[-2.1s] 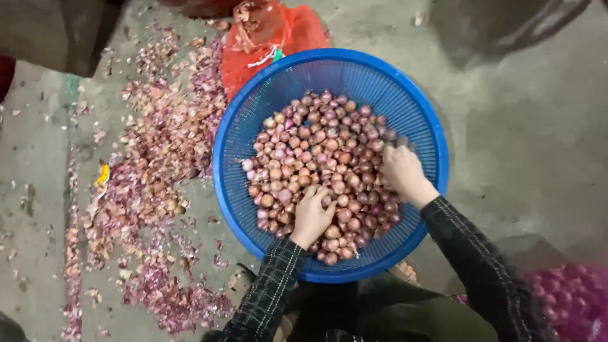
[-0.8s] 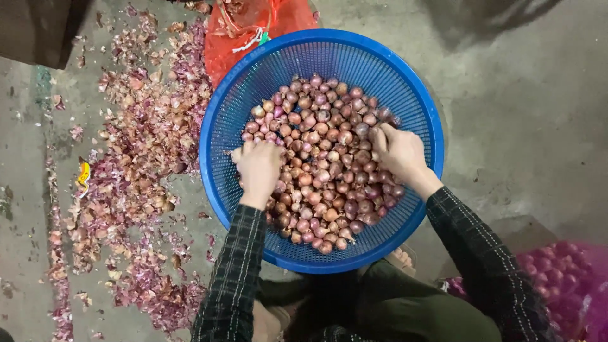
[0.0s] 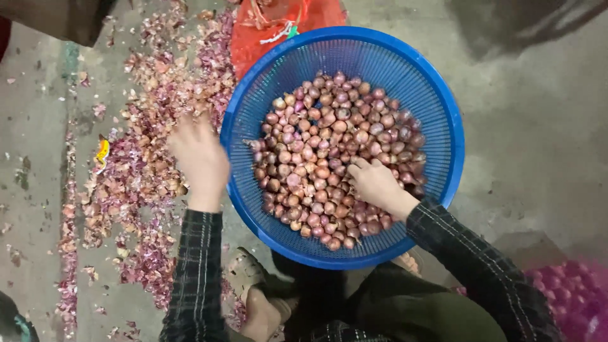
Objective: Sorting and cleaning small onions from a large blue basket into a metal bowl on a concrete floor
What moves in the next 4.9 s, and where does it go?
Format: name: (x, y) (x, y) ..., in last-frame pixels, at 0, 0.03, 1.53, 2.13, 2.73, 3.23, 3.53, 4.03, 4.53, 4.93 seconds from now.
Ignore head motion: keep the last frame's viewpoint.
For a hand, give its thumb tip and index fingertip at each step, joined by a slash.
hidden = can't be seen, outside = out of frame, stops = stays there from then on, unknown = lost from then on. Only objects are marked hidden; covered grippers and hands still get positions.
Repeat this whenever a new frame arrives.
left hand: (204, 130)/(205, 113) (227, 139)/(230, 127) (321, 118)/(319, 109) (297, 166)/(299, 155) (266, 147)/(263, 132) (275, 168)/(278, 166) (259, 139)/(257, 142) (238, 162)/(240, 158) (323, 205)/(298, 166) (352, 165)/(345, 146)
right hand: (354, 185)/(355, 175) (351, 182)/(355, 173) (379, 185)/(383, 182) (365, 154)/(371, 153) (362, 161)/(364, 160) (392, 146)/(384, 141) (400, 135)/(393, 147) (357, 157)/(363, 159) (331, 224)/(323, 224) (361, 172)/(359, 168)

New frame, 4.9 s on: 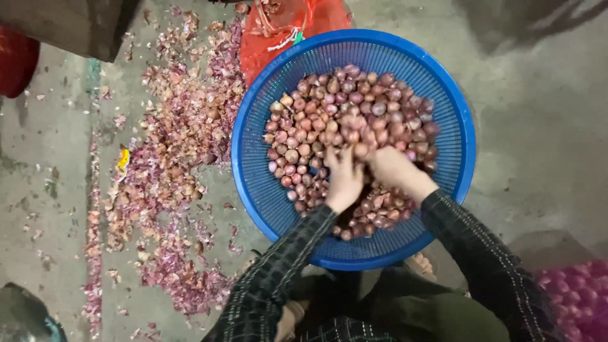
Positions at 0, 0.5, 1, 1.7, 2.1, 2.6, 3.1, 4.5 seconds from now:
small dark onion: hidden hidden hidden hidden (366, 163) (555, 156) hidden hidden
left hand: (360, 166)/(352, 147) (322, 155)/(321, 145) (334, 165)/(331, 156) (288, 163)/(292, 162) (316, 173)/(315, 171) (311, 181)/(315, 171) (357, 207)/(356, 189) (327, 214)/(322, 182)
right hand: (370, 173)/(368, 169) (367, 161)/(364, 158) (370, 158)/(368, 156) (354, 209)/(356, 202) (365, 165)/(364, 166) (535, 142)/(556, 124) (376, 168)/(377, 173) (397, 152)/(402, 165)

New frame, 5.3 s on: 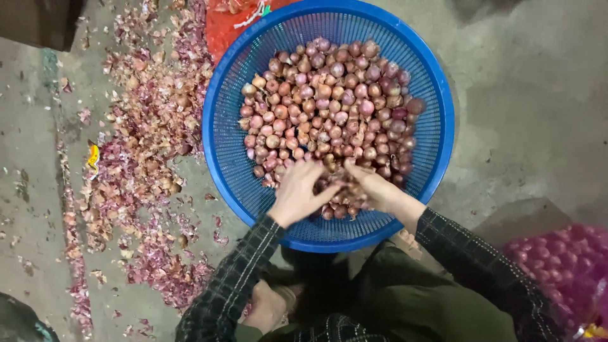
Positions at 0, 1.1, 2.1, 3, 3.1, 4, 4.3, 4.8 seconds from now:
left hand: (328, 182)/(320, 170) (321, 171)/(315, 168) (300, 188)/(295, 180) (307, 99)/(294, 73) (312, 110)/(298, 85) (292, 135)/(291, 123) (292, 140)/(292, 137) (315, 161)/(314, 151)
right hand: (342, 157)/(338, 172) (373, 146)/(368, 149) (317, 190)/(313, 176) (350, 146)/(344, 144) (349, 141)/(344, 147) (330, 170)/(326, 161) (332, 182)/(327, 173) (325, 176)/(330, 177)

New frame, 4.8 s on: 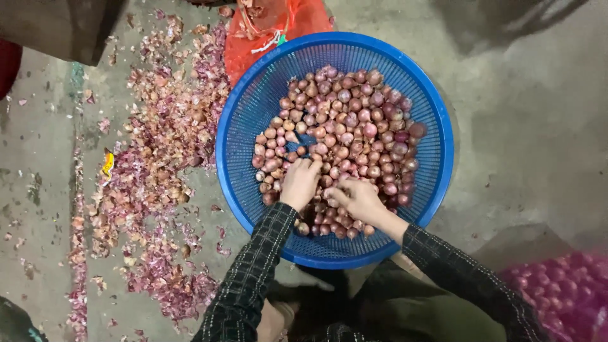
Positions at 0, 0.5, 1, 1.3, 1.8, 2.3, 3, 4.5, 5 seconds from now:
handful of small onions: hidden (349, 183) (381, 169) (379, 177) (372, 174) (436, 10) hidden hidden hidden
left hand: (320, 177)/(319, 167) (303, 169)/(303, 167) (270, 173)/(265, 168) (297, 142)/(301, 126) (367, 154)/(371, 129) (349, 126)/(342, 105) (339, 136)/(341, 114) (302, 162)/(309, 139) (306, 115)/(303, 102)
right hand: (329, 192)/(334, 192) (338, 185)/(338, 172) (372, 161)/(369, 161) (373, 152)/(366, 164) (385, 147)/(373, 154) outside (342, 124)/(341, 94) (328, 112)/(326, 100) (425, 25)/(426, 23)

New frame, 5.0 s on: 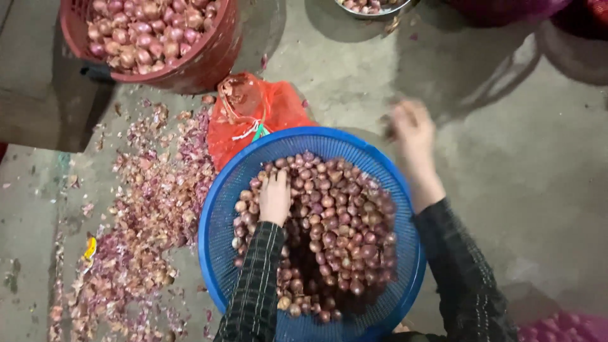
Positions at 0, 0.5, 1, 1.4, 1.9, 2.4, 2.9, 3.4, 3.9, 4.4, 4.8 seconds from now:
handful of small onions: hidden hidden (382, 221) (405, 219) (391, 222) (379, 225) (368, 228) (374, 227) hidden hidden hidden
left hand: (288, 187)/(284, 176) (291, 199)/(295, 198) (372, 271)/(373, 243) (325, 207)/(327, 191) (285, 235)/(281, 222) (284, 234)/(276, 225) (306, 230)/(301, 230) (348, 238)/(350, 236) (287, 246)/(289, 245) (356, 227)/(357, 226) (342, 222)/(344, 220)
right hand: (386, 116)/(387, 113) (347, 106)/(349, 86) (374, 224)/(376, 218) (408, 209)/(397, 224) (348, 200)/(352, 187) (352, 219)/(357, 220) (371, 221)/(361, 219) (374, 225)/(368, 213) (365, 229)/(365, 229) (371, 224)/(369, 212) (372, 249)/(373, 246)

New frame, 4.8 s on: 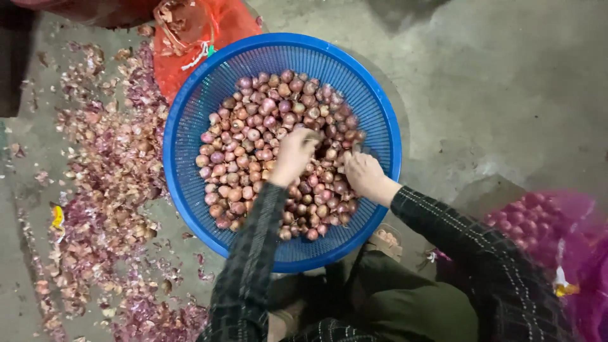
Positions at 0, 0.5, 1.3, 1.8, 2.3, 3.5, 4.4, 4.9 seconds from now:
handful of small onions: hidden hidden hidden (346, 155) (336, 148) (344, 129) hidden hidden
left hand: (315, 142)/(317, 140) (305, 172)/(309, 168) (164, 159)/(146, 147) (244, 136)/(244, 133) (263, 139)/(259, 125) (274, 165)/(251, 147) (286, 205)/(279, 186) (246, 199)/(258, 179)
right hand: (349, 170)/(350, 166) (347, 172)/(351, 165) (345, 143)/(343, 141) (343, 136)/(334, 146) (331, 138)/(332, 148) (338, 108)/(336, 118) (279, 173)/(266, 147) (321, 195)/(316, 187)

